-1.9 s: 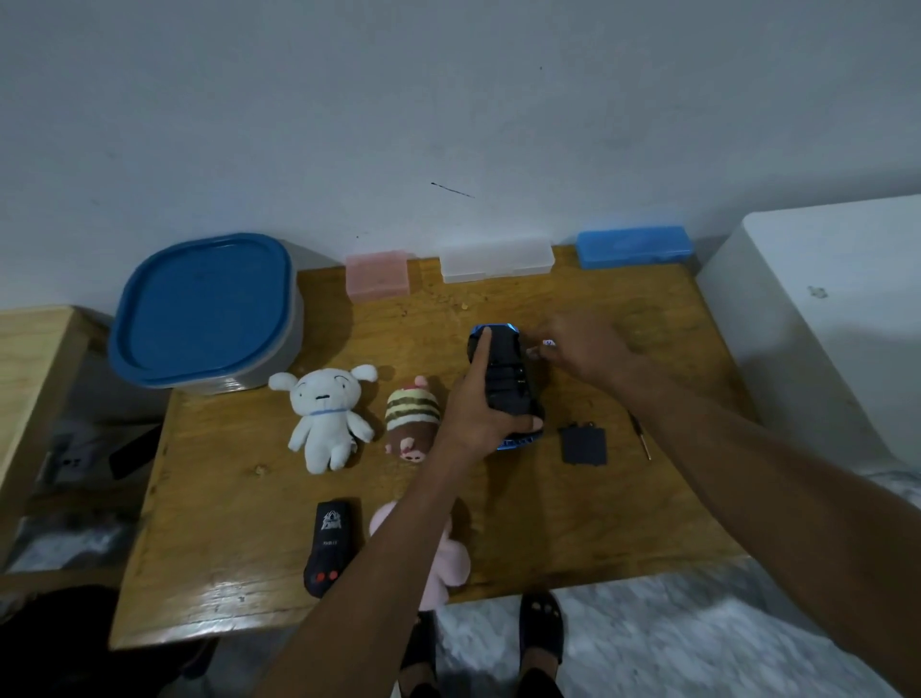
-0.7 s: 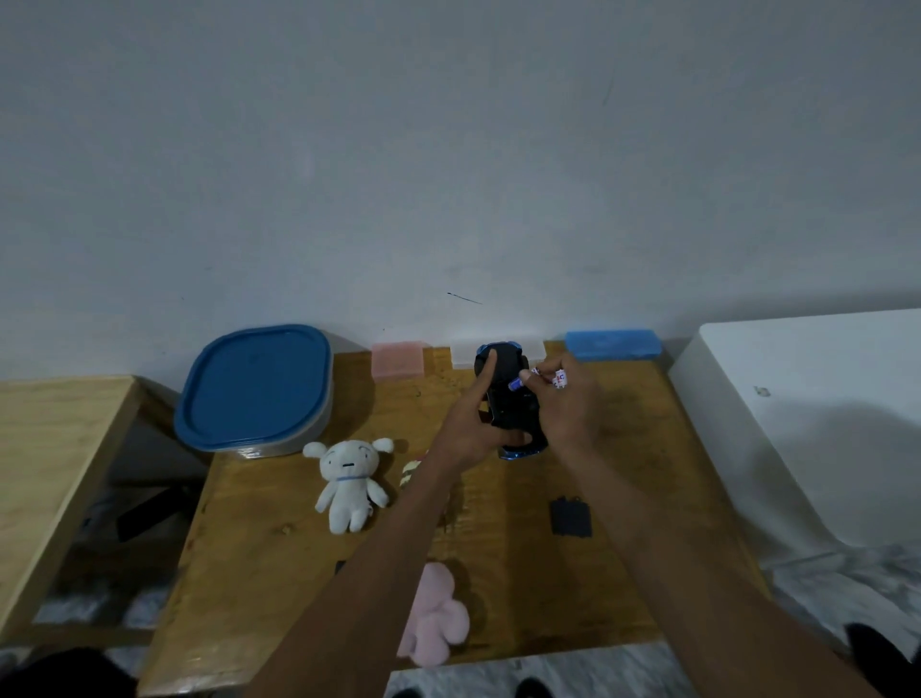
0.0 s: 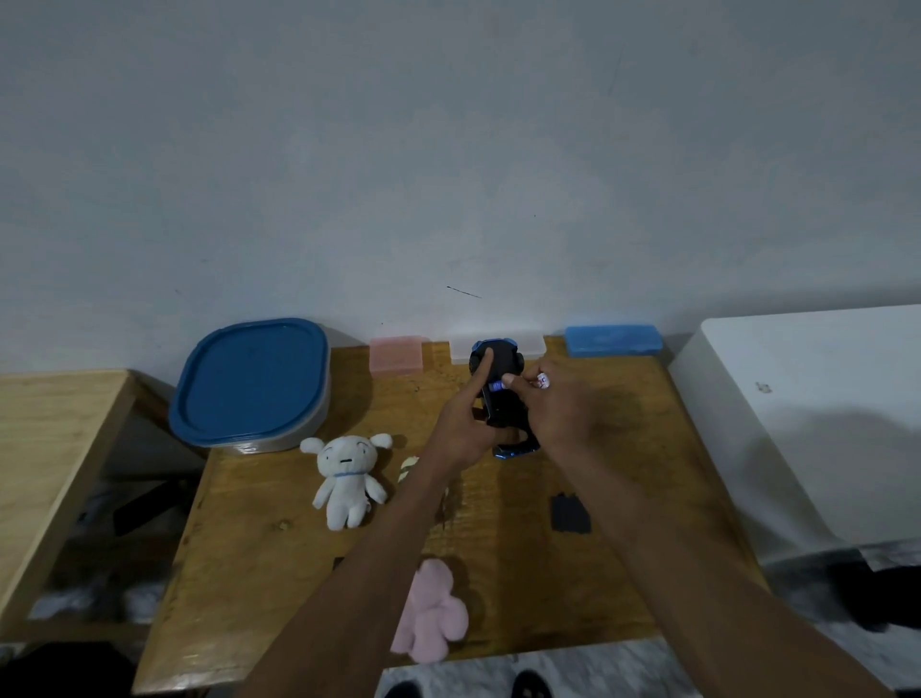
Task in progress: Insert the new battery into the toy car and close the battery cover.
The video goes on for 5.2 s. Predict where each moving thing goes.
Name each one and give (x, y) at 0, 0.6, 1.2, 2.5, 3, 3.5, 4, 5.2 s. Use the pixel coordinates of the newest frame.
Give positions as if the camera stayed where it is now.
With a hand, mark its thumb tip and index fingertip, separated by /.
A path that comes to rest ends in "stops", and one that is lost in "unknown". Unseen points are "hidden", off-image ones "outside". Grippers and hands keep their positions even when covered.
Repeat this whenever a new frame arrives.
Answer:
blue and white battery: (541, 380) (539, 371) (500, 389) (499, 406) (503, 400) (503, 394) (506, 392) (512, 407)
blue and white battery: (545, 381) (544, 374) (547, 382) hidden (528, 382) (517, 400) (508, 404) (513, 418)
black battery cover: (570, 514) (570, 514) (570, 514) (570, 514) (570, 514) (570, 514) (570, 514) (572, 453)
left hand: (523, 438)/(493, 352) (518, 437)/(487, 350) (517, 443)/(490, 358) (510, 456)/(494, 368) (511, 448)/(488, 361) (512, 443)/(488, 354) (514, 442)/(490, 352) (515, 457)/(499, 367)
right hand: (508, 374)/(523, 387) (514, 360)/(528, 383) (505, 387)/(504, 371) (505, 398)/(497, 394) (526, 385)/(530, 371) (522, 397)/(533, 393) (517, 395)/(523, 397) (586, 437)/(586, 436)

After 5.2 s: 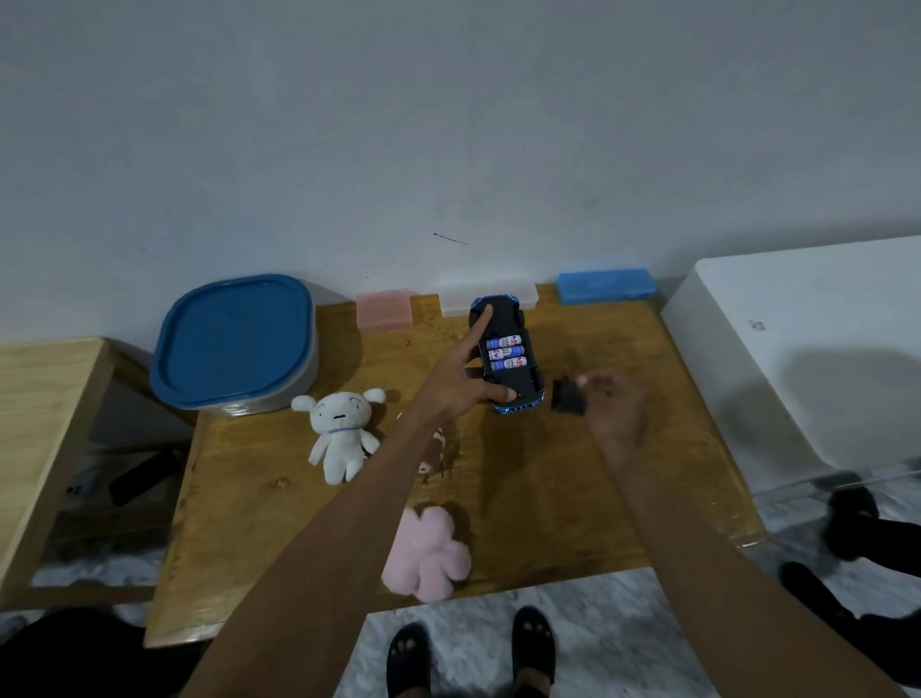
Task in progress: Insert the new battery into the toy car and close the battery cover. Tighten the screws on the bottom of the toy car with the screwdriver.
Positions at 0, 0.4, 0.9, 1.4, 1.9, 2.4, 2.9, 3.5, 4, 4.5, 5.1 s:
blue toy car: (507, 354) (499, 349) (492, 350) (493, 349) (504, 349) (513, 354) (522, 364) (525, 369) (509, 354) (492, 351) (492, 354)
black battery cover: (568, 396) (520, 325) (490, 341) (490, 343) (501, 345) (512, 351) (525, 361) (532, 365) (511, 350) (489, 349) (488, 352)
small screwdriver: (615, 444) (615, 444) (615, 444) (615, 444) (615, 444) (615, 444) (615, 444) (611, 412) (549, 303) (520, 303) (520, 308)
left hand: (512, 402)/(492, 313) (504, 397)/(486, 307) (490, 401)/(481, 311) (488, 398)/(482, 310) (504, 401)/(499, 322) (514, 404)/(513, 331) (526, 409)/(522, 341) (529, 412)/(522, 348) (515, 400)/(506, 330) (496, 399)/(488, 327) (496, 401)/(488, 328)
right hand: (581, 381)/(582, 380) (532, 304)/(530, 298) (504, 322)/(504, 316) (504, 322)/(503, 317) (510, 327)/(513, 324) (521, 327)/(544, 321) (601, 377)/(604, 384) (602, 410)/(606, 410) (557, 299)/(559, 297) (533, 298)/(534, 297) (536, 303)/(535, 301)

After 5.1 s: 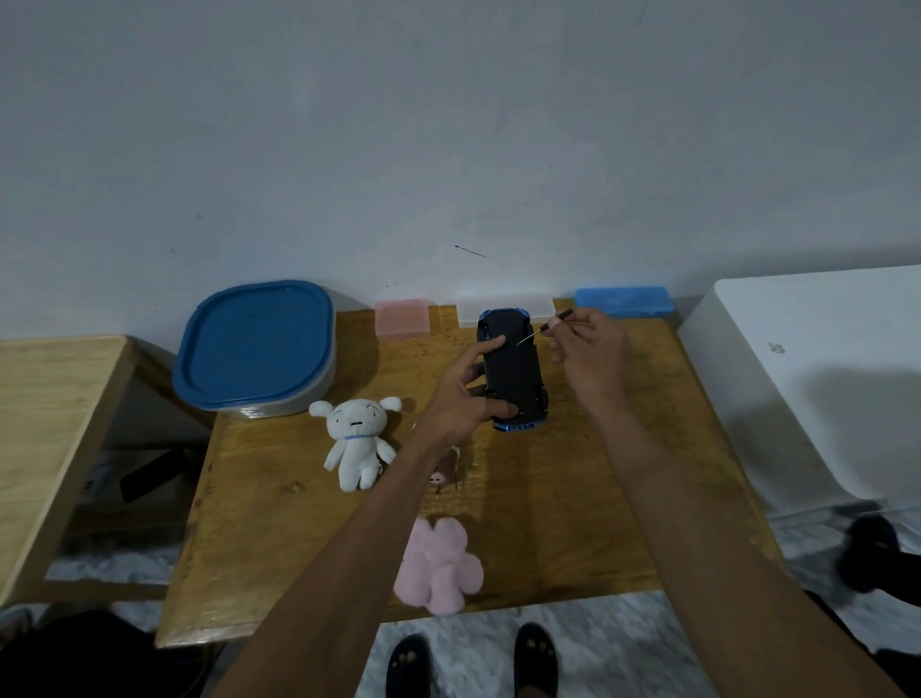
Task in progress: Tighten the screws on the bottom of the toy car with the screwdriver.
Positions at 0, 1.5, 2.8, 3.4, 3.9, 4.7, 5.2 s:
blue toy car: (512, 368) (517, 380) (534, 380) (541, 383) (541, 385) (551, 393) (541, 396)
black battery cover: (512, 367) (518, 377) (534, 377) (542, 380) (541, 382) (551, 390) (547, 393)
small screwdriver: (547, 325) (538, 325) (549, 330) (557, 328) (564, 326) (572, 337) (609, 323)
left hand: (515, 415)/(509, 342) (520, 423)/(511, 355) (538, 425)/(527, 355) (545, 426)/(535, 356) (545, 428)/(535, 359) (555, 434)/(542, 367) (556, 415)/(545, 348)
right hand: (558, 319)/(557, 317) (538, 320)/(544, 313) (550, 328)/(556, 317) (573, 323)/(575, 280) (567, 330)/(569, 309) (568, 337)/(573, 322) (607, 313)/(620, 306)

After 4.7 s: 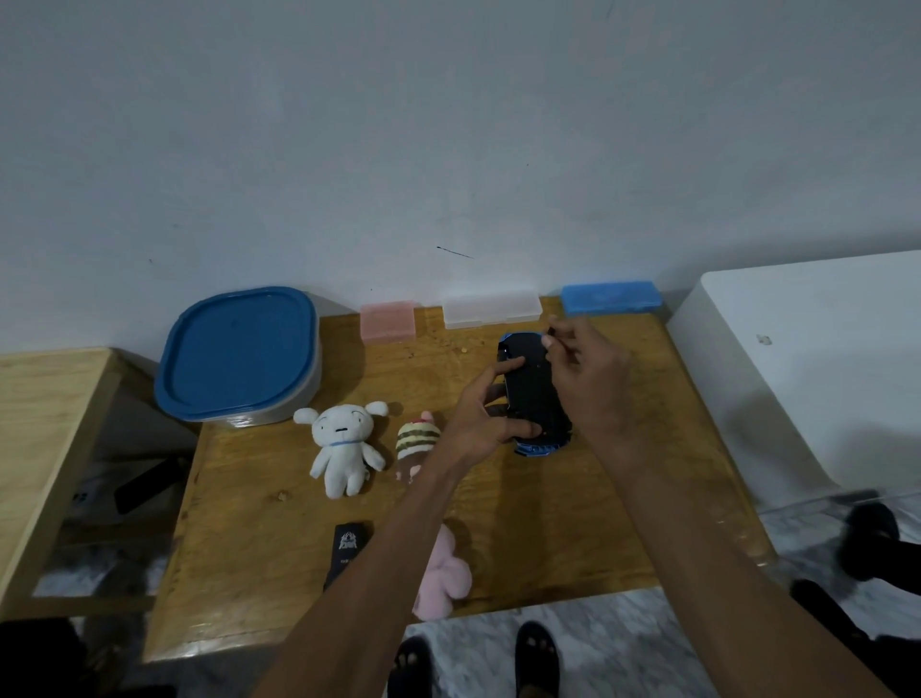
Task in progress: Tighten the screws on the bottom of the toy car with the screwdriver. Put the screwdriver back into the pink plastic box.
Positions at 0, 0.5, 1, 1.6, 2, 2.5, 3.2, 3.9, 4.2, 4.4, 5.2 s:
blue toy car: (534, 393) (523, 397) (539, 403) (534, 408) (531, 421) (538, 416) stops
small screwdriver: (550, 337) (585, 322) (621, 334) (626, 350) (628, 363) (562, 336) (405, 331) (390, 296) (394, 284) (392, 316) (392, 326)
left hand: (538, 435)/(524, 367) (539, 416)/(526, 348) (552, 428)/(550, 355) (577, 431)/(556, 380) (573, 440)/(555, 390) (516, 381)/(474, 345) (376, 343)/(375, 323) (364, 329)/(343, 295) stops
right hand: (548, 337)/(553, 321) (586, 311)/(600, 304) (627, 321)/(641, 312) (636, 338)/(645, 332) (641, 351)/(646, 353) (566, 340)/(563, 315) (410, 336)/(403, 312) (398, 301)/(397, 291) (396, 289)/(398, 274) (388, 318)/(388, 305) (400, 307)/(400, 299)

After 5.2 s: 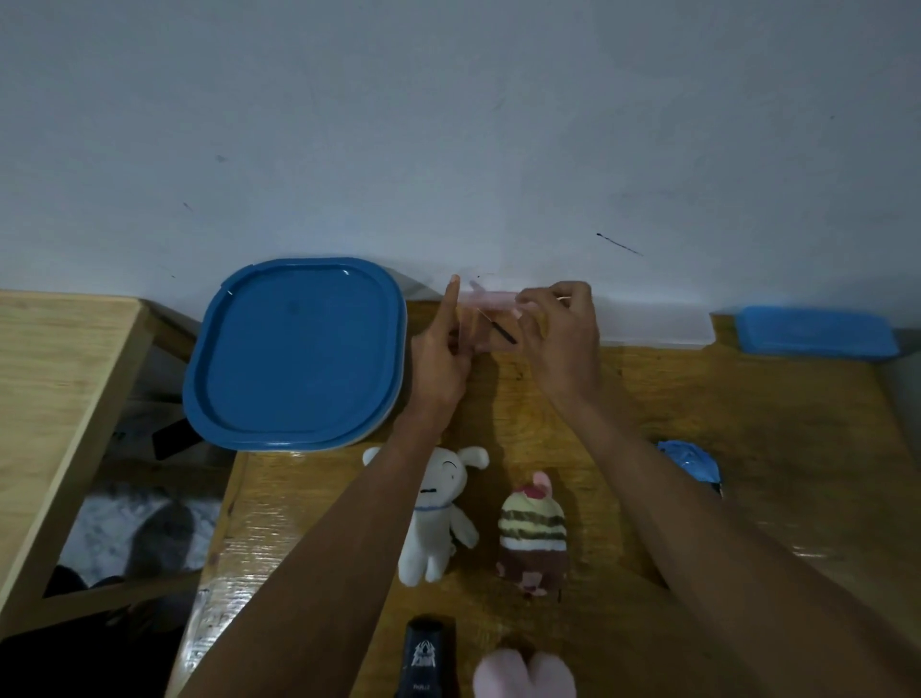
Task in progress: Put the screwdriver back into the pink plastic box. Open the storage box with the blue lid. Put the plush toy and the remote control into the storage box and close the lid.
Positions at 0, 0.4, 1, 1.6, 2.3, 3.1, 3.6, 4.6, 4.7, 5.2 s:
blue storage box lid: (296, 354) (296, 354) (296, 354) (304, 353) (235, 386) (255, 656) (248, 658) stops
white dog plush: (433, 514) (433, 514) (433, 514) (433, 514) (433, 514) (433, 514) (430, 505) (280, 317) (289, 327) (295, 336)
striped brown pig plush: (532, 535) (532, 535) (532, 535) (532, 535) (532, 535) (532, 535) (518, 512) (334, 302) (339, 314) (347, 324)
left hand: (469, 330)/(448, 274) (479, 344)/(474, 320) (438, 281)/(428, 254) (243, 361)/(205, 328) (213, 410)/(133, 352) (238, 670)/(161, 604) (448, 535)/(405, 460) (283, 328)/(249, 267) (289, 339)/(266, 285) (286, 337)/(264, 286)
right hand: (522, 311)/(522, 299) (517, 335)/(515, 317) (467, 290)/(474, 282) (361, 358)/(391, 319) (270, 401)/(355, 307) (304, 658)/(361, 577) (478, 536)/(509, 473) (298, 331)/(320, 254) (306, 345)/(329, 275) (322, 340)/(343, 275)

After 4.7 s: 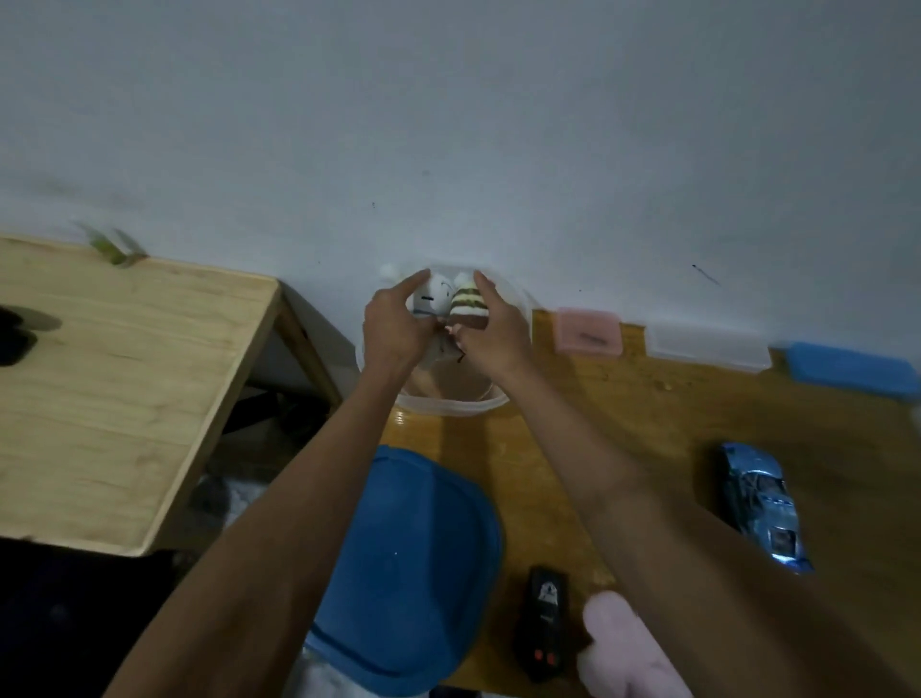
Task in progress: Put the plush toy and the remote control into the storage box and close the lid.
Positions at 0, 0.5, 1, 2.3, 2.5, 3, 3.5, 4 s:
blue storage box lid: (406, 570) (406, 570) (406, 570) (406, 570) (406, 570) (406, 570) (406, 570) (390, 583)
black remote control: (544, 622) (544, 622) (544, 622) (421, 337) (404, 318) (425, 345) (424, 376) (424, 376)
pink flower plush: (629, 652) (629, 652) (629, 652) (530, 357) (482, 337) (458, 361) (472, 374) (472, 374)
left hand: (441, 319)/(426, 275) (431, 318)/(417, 276) (547, 455)/(529, 415) (455, 372)/(428, 306) (430, 349)/(408, 290) (421, 370)/(429, 315) (431, 350)/(400, 300) (341, 597)/(279, 560)
right hand: (457, 325)/(478, 272) (463, 324)/(484, 275) (577, 433)/(594, 387) (529, 366)/(548, 302) (478, 340)/(498, 290) (464, 362)/(460, 329) (469, 337)/(483, 297) (436, 555)/(449, 480)

